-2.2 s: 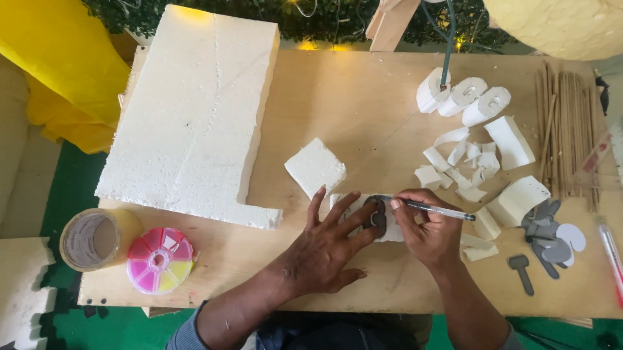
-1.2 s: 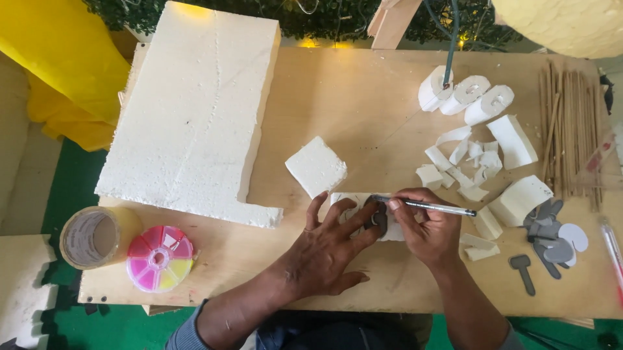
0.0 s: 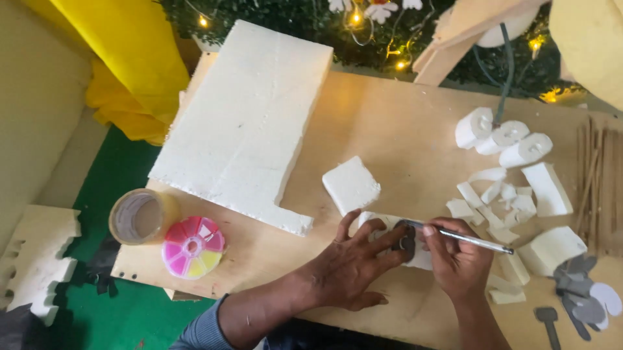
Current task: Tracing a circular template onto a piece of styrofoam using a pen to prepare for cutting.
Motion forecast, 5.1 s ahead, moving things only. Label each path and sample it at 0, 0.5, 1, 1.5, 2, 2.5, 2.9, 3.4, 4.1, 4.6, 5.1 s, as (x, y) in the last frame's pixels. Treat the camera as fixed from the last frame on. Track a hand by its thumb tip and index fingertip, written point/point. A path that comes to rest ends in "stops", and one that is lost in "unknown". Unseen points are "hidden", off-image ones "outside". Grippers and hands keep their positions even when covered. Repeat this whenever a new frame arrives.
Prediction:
clear ballpoint pen with black grip: (460, 236) (461, 236) (463, 234) (464, 234) (464, 234) (466, 238) (465, 237) (465, 244) (457, 248) (480, 250) (464, 251)
left hand: (381, 303)/(408, 254) (378, 306)/(404, 259) (376, 304)/(402, 258) (375, 265)/(399, 262) (379, 264)/(404, 261) (375, 302)/(404, 261) (378, 304)/(405, 254) (374, 303)/(406, 254) stops
right hand: (429, 229)/(429, 224) (431, 228)/(429, 224) (437, 224)/(437, 220) (441, 223)/(437, 219) (440, 225)/(437, 221) (439, 228)/(440, 223) (439, 228)/(438, 220) (443, 229)/(438, 215) (435, 233)/(430, 219) (454, 239)/(443, 231) (428, 249)/(425, 247)

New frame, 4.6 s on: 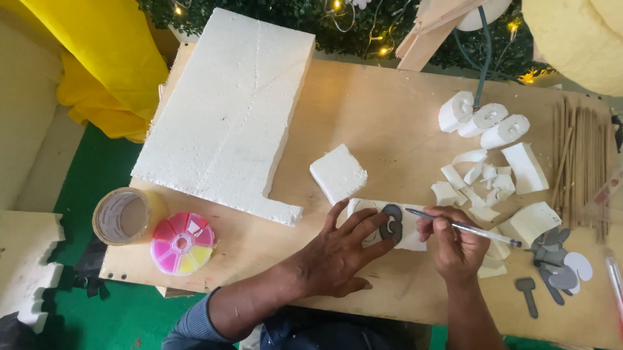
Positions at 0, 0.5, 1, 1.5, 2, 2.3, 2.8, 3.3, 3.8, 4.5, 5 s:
clear ballpoint pen with black grip: (463, 227) (449, 230) (446, 230) (447, 231) (445, 231) (447, 231) (446, 228) (447, 227) (446, 227) (450, 225) (451, 225)
right hand: (439, 219)/(429, 211) (414, 230)/(412, 228) (411, 230)/(409, 230) (414, 230)/(412, 231) (411, 230)/(409, 230) (412, 230)/(411, 230) (409, 228)/(408, 224) (410, 227)/(410, 224) (412, 224)/(410, 220) (415, 223)/(416, 218) (417, 224)/(416, 219)

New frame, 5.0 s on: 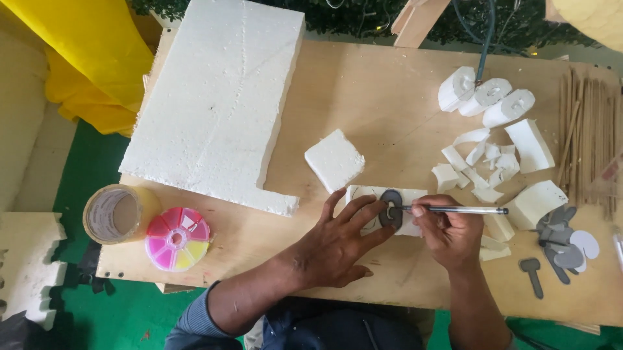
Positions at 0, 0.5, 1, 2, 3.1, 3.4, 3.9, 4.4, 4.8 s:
clear ballpoint pen with black grip: (453, 209) (449, 210) (452, 209) (447, 225) (449, 218) (449, 219) (445, 223) (444, 225) (446, 229)
left hand: (366, 276)/(396, 226) (365, 276)/(397, 226) (366, 276)/(396, 222) (369, 274)/(395, 222) (368, 274)/(395, 221) (367, 274)/(395, 221) (369, 272)/(387, 217) stops
right hand: (417, 209)/(416, 204) (414, 209)/(413, 205) (417, 208)/(416, 202) (411, 214)/(411, 207) (413, 210)/(411, 204) (413, 211)/(412, 204) (409, 212)/(407, 206) (408, 216)/(408, 210) (407, 220)/(406, 216)

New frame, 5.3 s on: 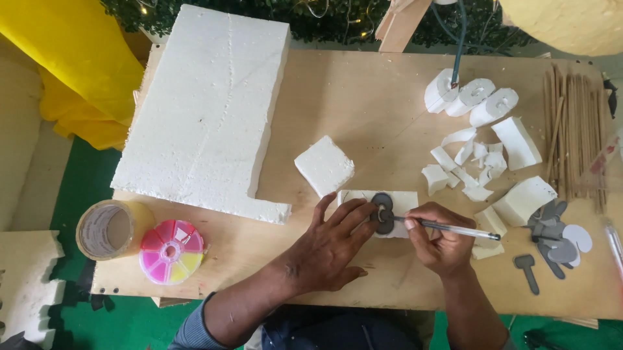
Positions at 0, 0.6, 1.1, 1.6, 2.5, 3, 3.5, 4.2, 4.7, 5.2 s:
clear ballpoint pen with black grip: (446, 227) (450, 234) (433, 239) (424, 241) (431, 192) (422, 192) (428, 190) (425, 189) stops
right hand: (408, 219)/(407, 215) (425, 213)/(418, 202) (411, 218)/(404, 209) (403, 218)/(396, 209) (393, 196)/(392, 191) (387, 197)/(388, 193) (393, 193)/(393, 191) (390, 197)/(388, 194) stops

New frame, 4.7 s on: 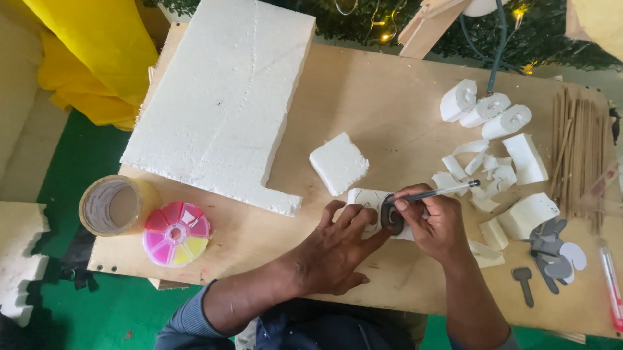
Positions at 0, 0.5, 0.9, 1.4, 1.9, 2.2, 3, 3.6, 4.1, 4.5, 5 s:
clear ballpoint pen with black grip: (434, 192) (435, 193) (435, 192) (444, 190) (440, 213) (434, 227) (425, 232) (444, 226) (446, 215) (449, 213) (447, 221)
small rectangular styrofoam strip: (386, 214) (385, 215) (385, 215) (387, 215) (388, 216) (389, 216) (382, 217) (379, 224) (381, 223) (379, 225) (377, 226)
left hand: (362, 283)/(392, 227) (361, 281)/(391, 227) (360, 281)/(392, 227) (364, 279)/(395, 227) (367, 270)/(393, 234) (367, 271)/(394, 231) (367, 261)/(386, 194) (368, 273)/(385, 193) (369, 255)/(390, 201) (368, 249)/(391, 202) (371, 248)/(390, 199)
right hand: (400, 203)/(397, 199) (400, 201)/(398, 197) (400, 201)/(398, 198) (407, 197)/(405, 193) (403, 208)/(400, 204) (400, 218)/(397, 215) (393, 213)/(391, 211) (405, 217)/(402, 214) (411, 211)/(406, 209) (412, 210)/(410, 206) (408, 216)/(405, 209)

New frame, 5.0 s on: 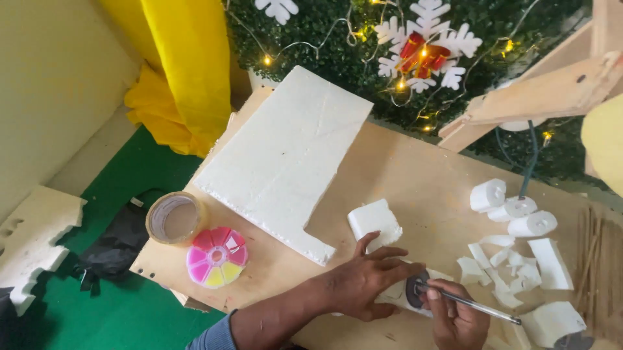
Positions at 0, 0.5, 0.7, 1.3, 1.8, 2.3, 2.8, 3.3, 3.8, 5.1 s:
clear ballpoint pen with black grip: (471, 303) (474, 302) (474, 298) (471, 293) (472, 299) (472, 311) (464, 317) (463, 315) (482, 316) (450, 274)
gray rounded template with curved cutout: (418, 289) (418, 292) (417, 290) (417, 287) (418, 288) (418, 290) (419, 292) (418, 290) (413, 276) (398, 256)
small rectangular styrofoam strip: (405, 291) (404, 294) (403, 294) (402, 291) (403, 290) (400, 291) (401, 295) (401, 293) (392, 284) (382, 272)
left hand: (396, 311)/(421, 267) (393, 314)/(423, 266) (393, 316)/(421, 270) (393, 314)/(417, 278) (396, 308)/(414, 279) (395, 312)/(417, 273) (395, 311)/(418, 274) (392, 310)/(416, 276) (390, 295)/(409, 264) (377, 279)/(397, 236)
right hand: (433, 289)/(431, 282) (437, 289)/(432, 285) (437, 286)/(433, 283) (436, 283)/(431, 279) (437, 286)/(432, 280) (435, 293)/(432, 288) (427, 296)/(426, 292) (426, 296)/(425, 292) (444, 295)/(443, 288) (417, 262)/(413, 254)

